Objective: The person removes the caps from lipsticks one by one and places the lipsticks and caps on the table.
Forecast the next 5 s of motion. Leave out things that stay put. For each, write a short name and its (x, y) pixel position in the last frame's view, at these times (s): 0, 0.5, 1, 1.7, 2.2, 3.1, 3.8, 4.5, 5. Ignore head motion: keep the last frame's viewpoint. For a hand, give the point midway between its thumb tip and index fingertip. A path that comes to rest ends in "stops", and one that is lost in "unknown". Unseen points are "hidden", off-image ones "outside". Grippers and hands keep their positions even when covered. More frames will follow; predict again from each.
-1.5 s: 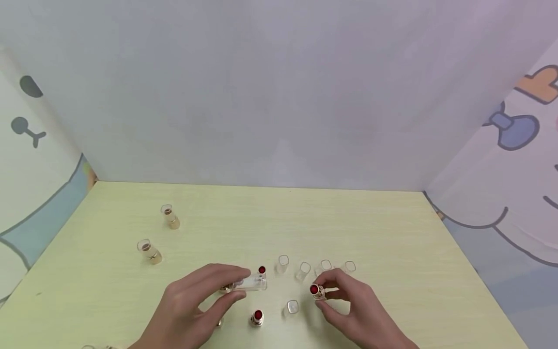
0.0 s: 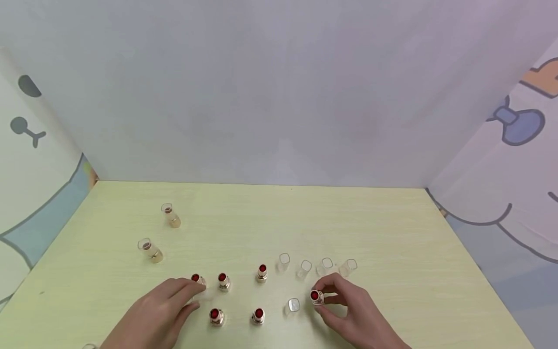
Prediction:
clear plastic lipstick cap: (197, 297) (197, 312) (196, 314) (198, 315) (194, 313) stops
gold lipstick with red tip: hidden hidden hidden hidden hidden hidden (115, 344) (157, 294) (216, 293)
clear plastic lipstick cap: hidden hidden (90, 348) (90, 348) hidden hidden hidden (135, 303) (196, 298)
left hand: (198, 304) (192, 323) (192, 323) (196, 326) (191, 317) (133, 339) unknown
right hand: (314, 306) (313, 308) (313, 309) (315, 308) (315, 306) (316, 310) (315, 310) (324, 302) (294, 300)

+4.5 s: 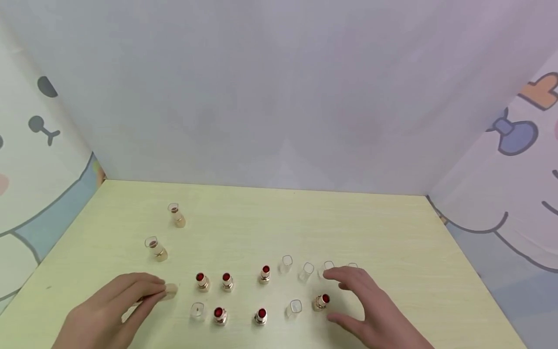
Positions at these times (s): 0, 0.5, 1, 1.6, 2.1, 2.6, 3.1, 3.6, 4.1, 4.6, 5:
gold lipstick with red tip: (164, 290) (222, 290) (260, 286) (274, 264) (277, 263) (277, 264) (293, 254) (295, 254) (294, 255) (290, 259) (289, 261)
clear plastic lipstick cap: (145, 297) (204, 293) (239, 286) (256, 263) (258, 262) (259, 263) (240, 250) (225, 243) (208, 244) (202, 253) (204, 258)
left hand: (160, 303) (219, 299) (256, 292) (270, 271) (271, 269) (270, 272) (249, 259) (229, 251) (217, 249) (210, 261) (205, 268)
right hand: (326, 302) (298, 298) (272, 300) (279, 272) (282, 273) (283, 276) (298, 267) (303, 263) (300, 263) (296, 266) (295, 267)

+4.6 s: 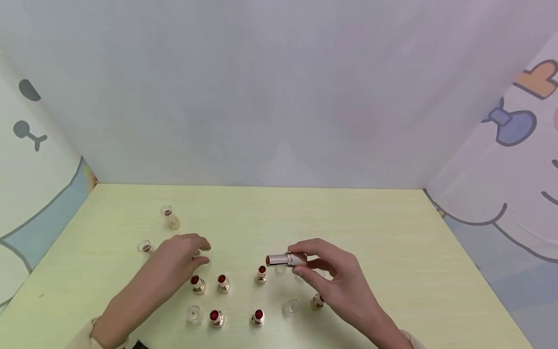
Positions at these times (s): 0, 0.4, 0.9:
left hand: (206, 263) (202, 270) (197, 272)

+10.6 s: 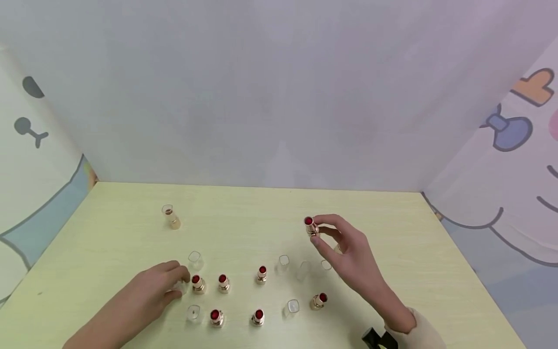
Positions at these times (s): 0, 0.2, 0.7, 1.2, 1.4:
left hand: (182, 296) (184, 292) (176, 266) (165, 223) (163, 211)

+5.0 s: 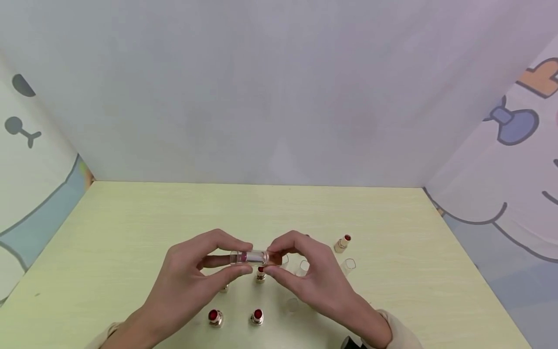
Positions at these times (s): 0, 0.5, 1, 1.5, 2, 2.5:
gold lipstick with red tip: hidden (262, 260) (261, 259) (281, 251) stops
clear plastic lipstick cap: hidden (245, 260) (244, 259) (225, 245) (220, 237) (219, 240)

